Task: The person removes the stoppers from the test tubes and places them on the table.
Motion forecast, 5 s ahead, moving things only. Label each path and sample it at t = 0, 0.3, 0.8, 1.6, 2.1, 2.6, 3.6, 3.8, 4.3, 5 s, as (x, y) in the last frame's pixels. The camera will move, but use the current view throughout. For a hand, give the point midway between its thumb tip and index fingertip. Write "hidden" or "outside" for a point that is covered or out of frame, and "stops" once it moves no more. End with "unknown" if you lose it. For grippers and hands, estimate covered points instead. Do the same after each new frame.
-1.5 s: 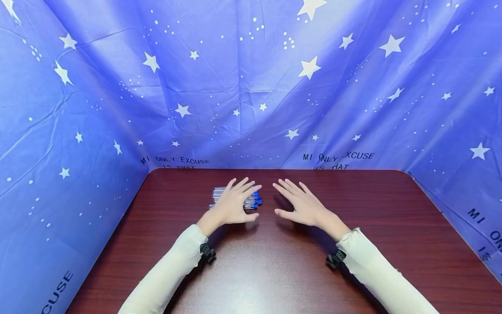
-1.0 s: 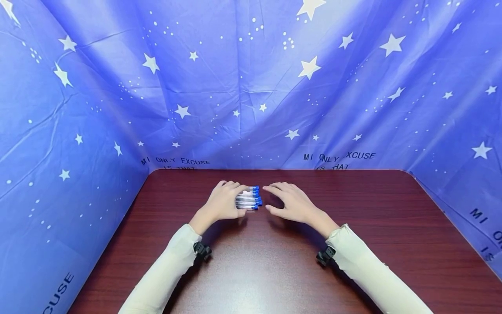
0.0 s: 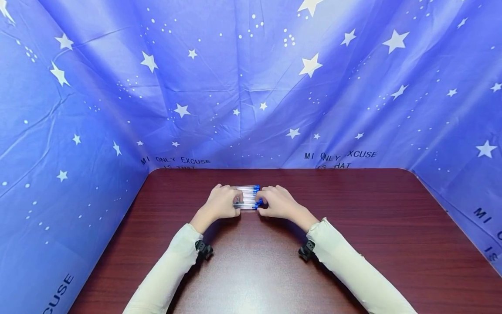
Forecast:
clear test tube: (233, 207) (233, 207) (233, 208) (234, 209) (234, 208) (237, 203) (244, 190) (245, 189) (244, 183) (244, 178)
blue stopper: (256, 207) (256, 207) (256, 208) (257, 208) (258, 207) (261, 202) (270, 188) (271, 186) (270, 181) (271, 179)
left hand: (244, 208) (244, 208) (245, 210) (247, 212) (247, 211) (249, 205) (259, 193) (260, 191) (260, 183) (269, 178)
right hand: (264, 207) (264, 208) (265, 210) (267, 211) (267, 210) (270, 205) (279, 190) (279, 188) (278, 181) (279, 180)

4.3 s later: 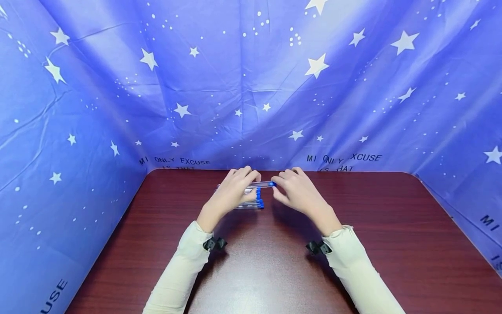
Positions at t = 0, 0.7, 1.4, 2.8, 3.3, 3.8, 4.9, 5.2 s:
left hand: (262, 186) (272, 181) (269, 180) stops

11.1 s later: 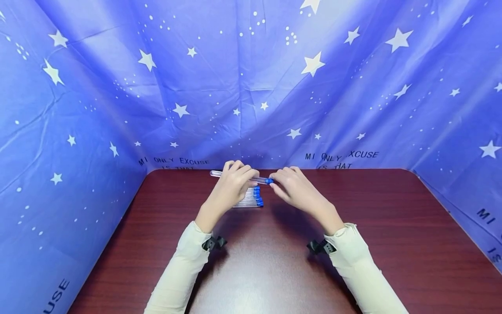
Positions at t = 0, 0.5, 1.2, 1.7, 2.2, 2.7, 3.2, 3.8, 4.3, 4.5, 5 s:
clear test tube: (240, 177) (239, 178) (239, 178) (242, 181) (243, 183) (243, 186) (240, 190) (242, 202) (246, 212) (247, 214) (246, 221)
blue stopper: (270, 181) (269, 179) (269, 178) (272, 181) (272, 185) (272, 186) (278, 185) (284, 189) (288, 192) (289, 193) (291, 198)
left hand: (264, 179) (264, 179) (264, 178) (268, 180) (268, 184) (267, 187) (265, 189) (267, 202) (271, 212) (272, 216) (272, 221)
right hand: (277, 182) (277, 181) (279, 179) (281, 182) (282, 188) (283, 187) (288, 186) (295, 191) (297, 193) (298, 194) (300, 197)

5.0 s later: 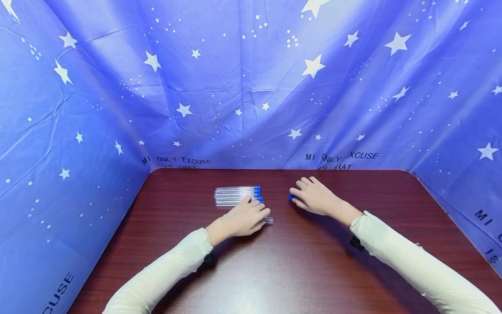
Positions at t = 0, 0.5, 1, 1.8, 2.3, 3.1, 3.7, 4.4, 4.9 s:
left hand: (272, 220) (270, 221) (269, 222) (269, 223) (269, 223) (269, 223) (268, 213) (251, 201) (248, 204)
right hand: (300, 197) (300, 200) (300, 203) (300, 203) (300, 203) (301, 204) (296, 199) (277, 200) (271, 204)

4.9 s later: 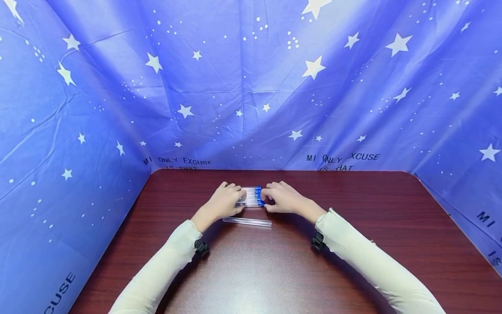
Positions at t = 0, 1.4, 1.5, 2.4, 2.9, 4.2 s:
clear test tube: (239, 205) (239, 208) (239, 209) (239, 207) (241, 198) (246, 181)
blue stopper: (261, 204) (261, 208) (260, 209) (262, 206) (264, 197) (273, 183)
left hand: (249, 204) (250, 210) (251, 210) (257, 209) (260, 197) (270, 182)
right hand: (272, 205) (271, 210) (271, 211) (271, 208) (273, 198) (281, 186)

